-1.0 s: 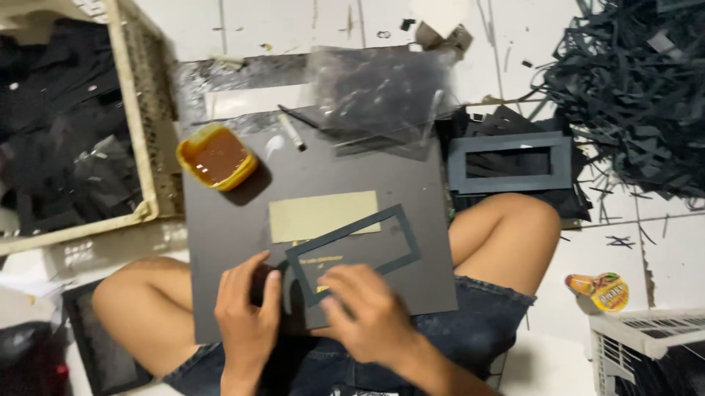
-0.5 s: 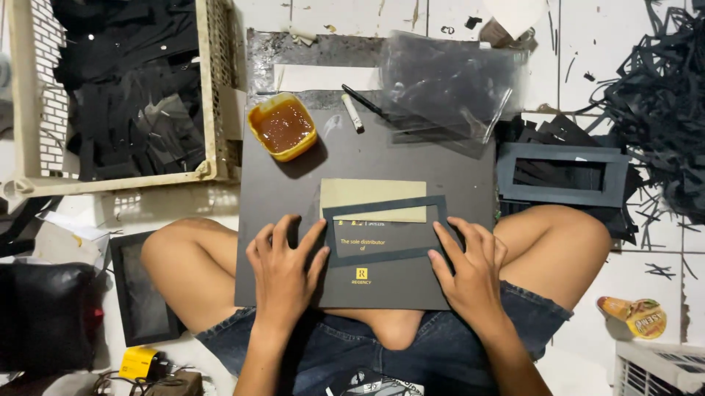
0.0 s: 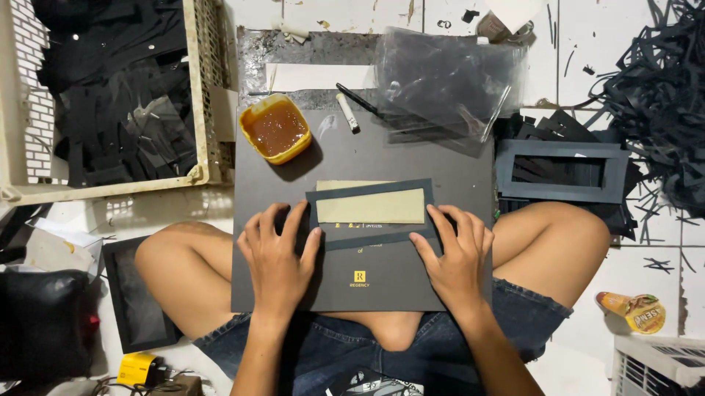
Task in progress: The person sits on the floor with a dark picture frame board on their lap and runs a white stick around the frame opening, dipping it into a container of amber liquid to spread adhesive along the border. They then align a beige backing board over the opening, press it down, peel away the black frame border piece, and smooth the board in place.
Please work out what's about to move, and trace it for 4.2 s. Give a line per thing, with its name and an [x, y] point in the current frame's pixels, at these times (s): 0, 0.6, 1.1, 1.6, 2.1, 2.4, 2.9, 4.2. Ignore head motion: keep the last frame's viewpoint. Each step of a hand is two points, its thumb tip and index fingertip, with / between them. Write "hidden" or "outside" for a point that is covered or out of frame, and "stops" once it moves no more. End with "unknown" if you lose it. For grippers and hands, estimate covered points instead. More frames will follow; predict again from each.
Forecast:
dark rectangular frame border: [371, 215] [372, 203] stops
left hand: [321, 231]/[306, 202] [322, 232]/[308, 205] [316, 224]/[314, 201] [314, 221]/[312, 209] [316, 216]/[302, 202] [315, 218]/[311, 200] [317, 224]/[313, 199] [316, 217]/[315, 192]
right hand: [409, 234]/[426, 207] [406, 226]/[430, 206] [405, 223]/[427, 202] [405, 223]/[421, 204] [404, 223]/[419, 205] [405, 222]/[420, 204] [420, 222]/[426, 199] [416, 206]/[419, 178]

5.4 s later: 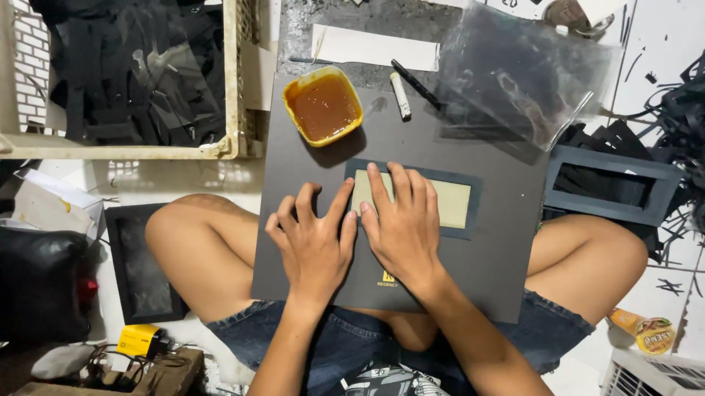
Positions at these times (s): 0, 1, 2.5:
right hand: [362, 202]/[369, 166] [465, 220]/[476, 186] [468, 227]/[477, 190]

